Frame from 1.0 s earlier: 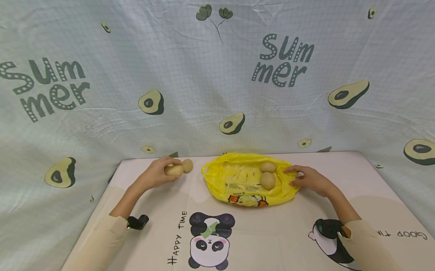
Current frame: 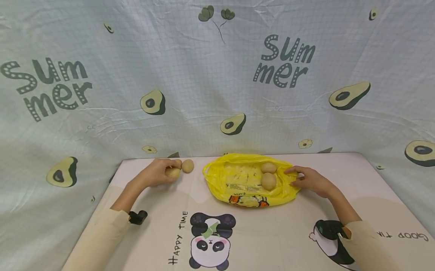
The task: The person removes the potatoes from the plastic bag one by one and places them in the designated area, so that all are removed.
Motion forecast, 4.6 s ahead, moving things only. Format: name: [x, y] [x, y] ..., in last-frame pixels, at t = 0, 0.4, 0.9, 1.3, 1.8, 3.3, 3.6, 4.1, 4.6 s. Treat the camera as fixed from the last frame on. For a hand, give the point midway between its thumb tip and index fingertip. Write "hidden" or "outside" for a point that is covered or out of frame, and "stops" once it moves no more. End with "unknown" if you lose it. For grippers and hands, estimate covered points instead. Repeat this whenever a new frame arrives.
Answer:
left hand: [174, 174] [175, 175] [174, 175] [176, 171] [206, 171] [257, 172] [261, 173] [265, 174] [266, 179]

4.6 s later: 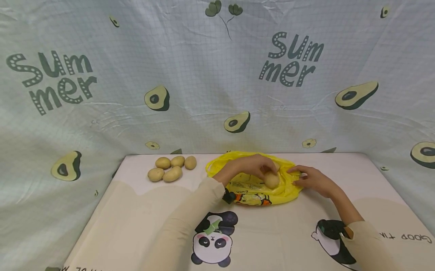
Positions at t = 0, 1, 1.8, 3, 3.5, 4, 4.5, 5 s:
round yellow potato: [271, 180] [271, 181] [271, 180] [262, 183] [256, 182] [246, 178] [238, 178] [227, 180]
left hand: [269, 178] [272, 185] [275, 187] [265, 187] [259, 187] [250, 183] [241, 182] [230, 184]

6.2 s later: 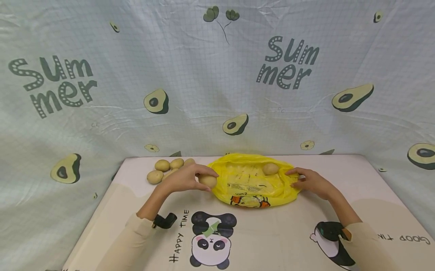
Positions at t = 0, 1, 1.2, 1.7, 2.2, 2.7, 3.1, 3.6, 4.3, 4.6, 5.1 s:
round yellow potato: [207, 181] [197, 176] [195, 175] [189, 174] stops
left hand: [212, 185] [201, 180] [199, 179] [192, 178] [191, 176] [191, 176] [191, 178] [190, 178] [187, 175] [197, 168] [235, 169]

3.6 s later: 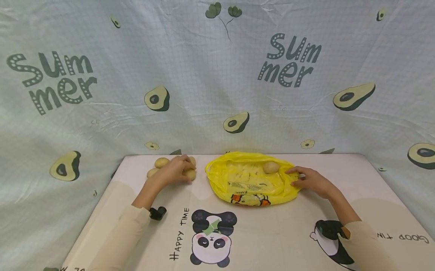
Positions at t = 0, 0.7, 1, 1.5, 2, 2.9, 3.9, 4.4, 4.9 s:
left hand: [191, 176] [188, 173] [198, 167] [236, 167] [257, 167] [273, 166] [272, 171] [271, 172] [265, 172]

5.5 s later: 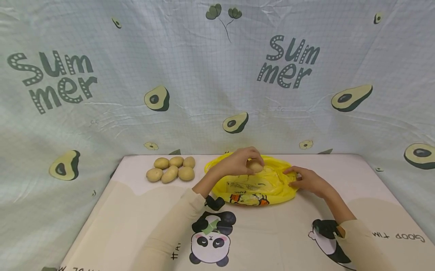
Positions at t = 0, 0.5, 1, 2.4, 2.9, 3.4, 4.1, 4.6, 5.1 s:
small oval yellow potato: [255, 166] [243, 164] [235, 163] [184, 173] [171, 174] [157, 179] [149, 186] stops
left hand: [256, 171] [245, 170] [236, 168] [185, 176] [174, 177] [159, 182] [151, 189] [151, 192] [147, 188]

